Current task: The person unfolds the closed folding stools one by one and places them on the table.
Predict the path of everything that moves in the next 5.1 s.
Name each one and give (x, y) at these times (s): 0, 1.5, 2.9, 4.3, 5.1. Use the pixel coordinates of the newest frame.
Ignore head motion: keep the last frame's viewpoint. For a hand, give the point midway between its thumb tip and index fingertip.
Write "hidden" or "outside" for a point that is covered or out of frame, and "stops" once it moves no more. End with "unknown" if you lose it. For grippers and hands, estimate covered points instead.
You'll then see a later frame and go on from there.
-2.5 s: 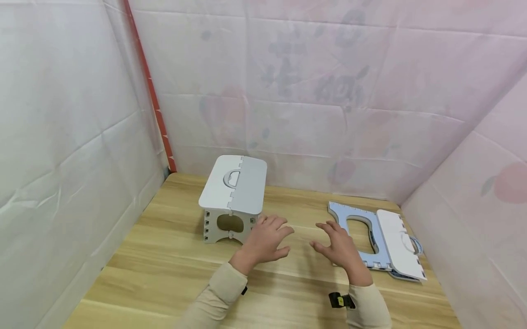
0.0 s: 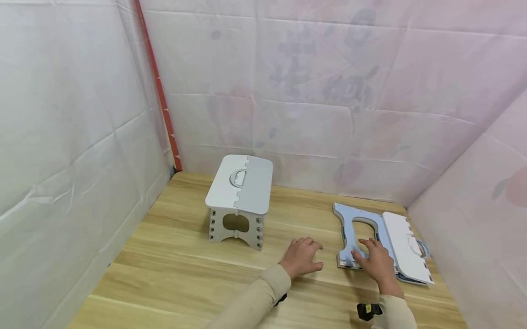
left hand: (332, 259) (346, 262) (352, 267) (342, 263) (342, 262)
right hand: (367, 250) (404, 257) (423, 268) (422, 274) (425, 271)

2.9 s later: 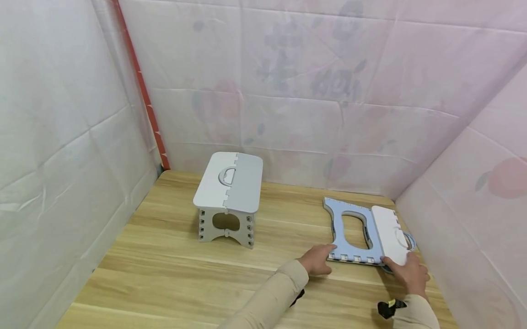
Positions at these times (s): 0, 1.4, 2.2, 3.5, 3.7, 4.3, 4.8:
blue and white folding stool: (372, 235) (368, 234) (368, 233) (368, 225) (368, 224) (367, 222) (366, 220)
left hand: (342, 261) (332, 258) (333, 256) stops
right hand: (410, 259) (408, 265) (411, 262) (412, 250) (412, 251) (410, 248) (408, 244)

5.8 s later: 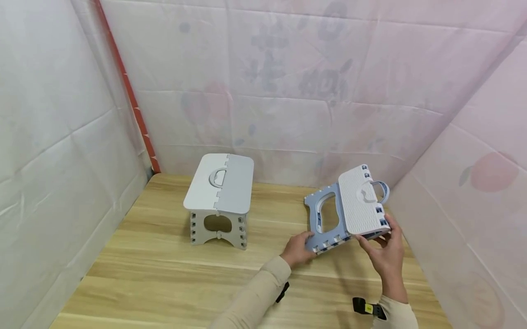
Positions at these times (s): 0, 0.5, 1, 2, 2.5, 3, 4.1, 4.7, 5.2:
blue and white folding stool: (347, 210) (344, 209) (337, 206) (326, 203) (322, 204) stops
left hand: (324, 248) (323, 248) (323, 245) (319, 245) (318, 246) (318, 245) (320, 239) (325, 230) (324, 232)
right hand: (385, 230) (383, 227) (372, 223) (353, 217) (347, 216) stops

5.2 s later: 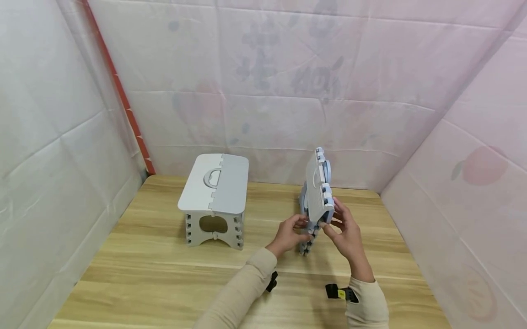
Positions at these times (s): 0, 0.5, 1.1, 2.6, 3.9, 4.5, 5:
left hand: (320, 230) (320, 231) (319, 233) (318, 234) (309, 232) stops
right hand: (337, 214) (335, 223) (326, 228) (335, 231) (340, 233) stops

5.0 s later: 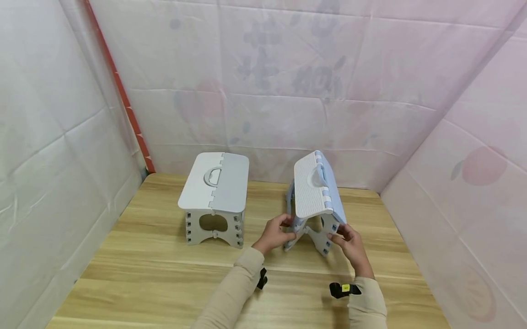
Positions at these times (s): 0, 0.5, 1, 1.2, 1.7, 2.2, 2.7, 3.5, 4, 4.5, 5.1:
left hand: (305, 230) (303, 230) (301, 230) (301, 229) (300, 230) (300, 230) (301, 231) (300, 214) (306, 211) (317, 210) (324, 211)
right hand: (341, 232) (341, 230) (342, 231) (342, 231) (343, 230) (343, 231) (342, 230) (355, 222) (355, 216) (348, 209) (341, 206)

